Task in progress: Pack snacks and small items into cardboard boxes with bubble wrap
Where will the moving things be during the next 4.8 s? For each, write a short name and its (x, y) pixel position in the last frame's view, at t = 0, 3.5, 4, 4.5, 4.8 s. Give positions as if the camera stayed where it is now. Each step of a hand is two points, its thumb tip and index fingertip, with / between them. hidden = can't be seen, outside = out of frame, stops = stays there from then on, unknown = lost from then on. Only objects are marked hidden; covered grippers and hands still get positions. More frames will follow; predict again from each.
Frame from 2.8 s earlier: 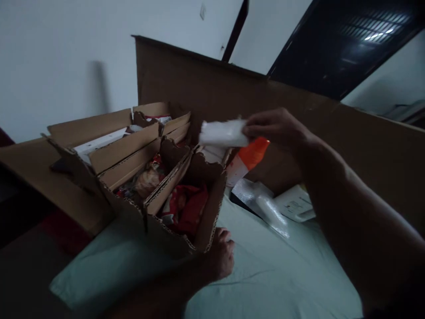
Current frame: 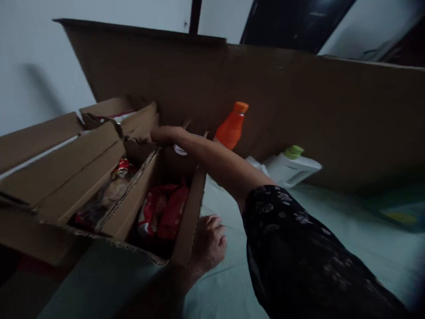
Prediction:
folded white bubble wrap: hidden hidden hidden (260, 126) (265, 185)

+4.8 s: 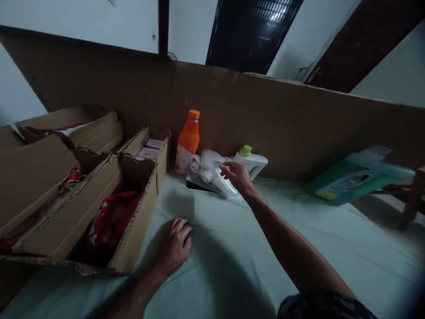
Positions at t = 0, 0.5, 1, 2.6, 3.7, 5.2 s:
cardboard box with red snack bags: (106, 217) (106, 217) (106, 217) (175, 258) (225, 236) (241, 224)
left hand: (186, 235)/(194, 230) (188, 237)/(193, 232) (150, 312)/(153, 295) (160, 300)/(147, 283) (189, 262)/(178, 247) (202, 245)/(189, 222)

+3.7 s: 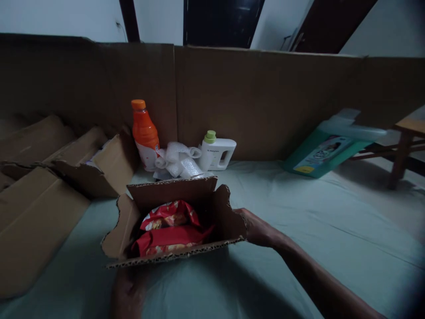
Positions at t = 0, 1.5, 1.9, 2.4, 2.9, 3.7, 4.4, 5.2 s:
cardboard box with red snack bags: (173, 229) (175, 214) (178, 221) stops
bubble wrap strip: hidden (265, 225) (250, 226) outside outside outside outside outside
left hand: (148, 260)/(141, 246) (154, 241)/(145, 219) (156, 300)/(145, 266) outside/(185, 273) (182, 297)/(186, 290) outside outside outside/(156, 310)
right hand: (231, 223)/(228, 227) (216, 240)/(211, 216) (259, 235)/(252, 230) (288, 281)/(284, 249) outside outside outside outside

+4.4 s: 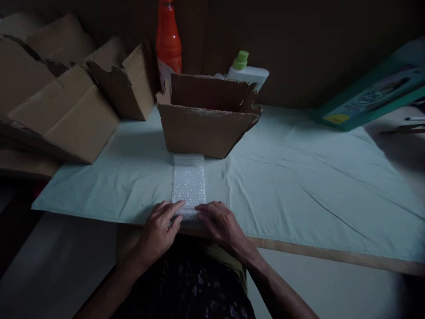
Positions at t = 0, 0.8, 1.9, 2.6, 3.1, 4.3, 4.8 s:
cardboard box with red snack bags: (205, 118) (205, 118) (205, 118) (205, 110) (207, 104) (278, 160) (348, 149)
bubble wrap strip: (189, 186) (186, 185) (194, 200) (217, 140) (230, 108) (230, 108) hidden
left hand: (179, 213)/(187, 201) (179, 194)/(180, 182) (185, 207)/(183, 197) (173, 128)/(186, 120) (169, 129)/(154, 92) (241, 162)/(238, 150) (246, 174)/(251, 157)
right hand: (202, 214)/(196, 209) (196, 208)/(191, 199) (202, 213)/(198, 191) unknown

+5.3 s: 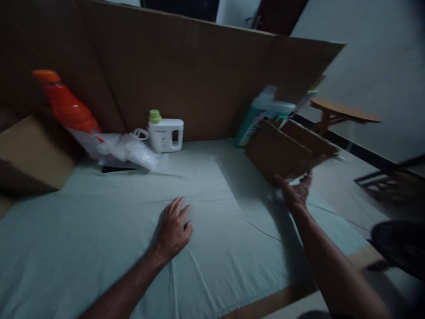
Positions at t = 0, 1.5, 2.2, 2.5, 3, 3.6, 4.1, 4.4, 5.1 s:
cardboard box with red snack bags: (289, 152) (273, 154) stops
cardboard box with tissue packs: (37, 155) (20, 190) (99, 218) (126, 197) (122, 200) (95, 204) (113, 181) (116, 177) (116, 177)
long bubble wrap strip: (141, 154) (141, 154) (141, 154) (141, 154) (155, 146) (165, 200) (165, 200) (174, 201) (143, 262)
left hand: (186, 220)/(190, 207) outside (45, 272)/(48, 249) (83, 234)/(79, 216) (81, 235)/(75, 221) (86, 235)/(77, 215) (101, 211)/(95, 200) (92, 230)/(83, 213) (140, 247)/(143, 227)
right hand: (277, 176)/(309, 171) (124, 239)/(113, 237) (146, 231)/(134, 220) (171, 189)/(167, 190) (163, 149)/(166, 157) (155, 227)/(157, 202) (193, 195)/(179, 172) (200, 191)/(201, 188) (171, 245)/(153, 225)

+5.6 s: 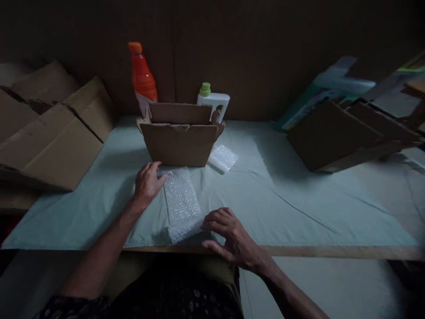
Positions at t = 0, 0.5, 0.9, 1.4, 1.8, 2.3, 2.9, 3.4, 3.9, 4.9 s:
long bubble wrap strip: (182, 206) (181, 208) (181, 208) (177, 235) (171, 215) (169, 212) (161, 211) (161, 214) (159, 205) (162, 212)
left hand: (163, 174)/(161, 165) (162, 152)/(157, 142) (159, 191)/(165, 183) (168, 209)/(176, 204) (167, 233)/(165, 212) (163, 236)/(163, 215) (161, 231)/(163, 220) (160, 231)/(164, 217) (147, 228)/(140, 211) (171, 225)/(171, 206)
right hand: (202, 247)/(201, 235) (204, 147)/(203, 142) (199, 197)/(194, 191) (188, 290)/(180, 286) (186, 217)/(182, 209) (185, 246)/(180, 242) (179, 221)/(175, 217) (181, 225)/(176, 222) (173, 213)/(170, 208) (175, 219)/(173, 210)

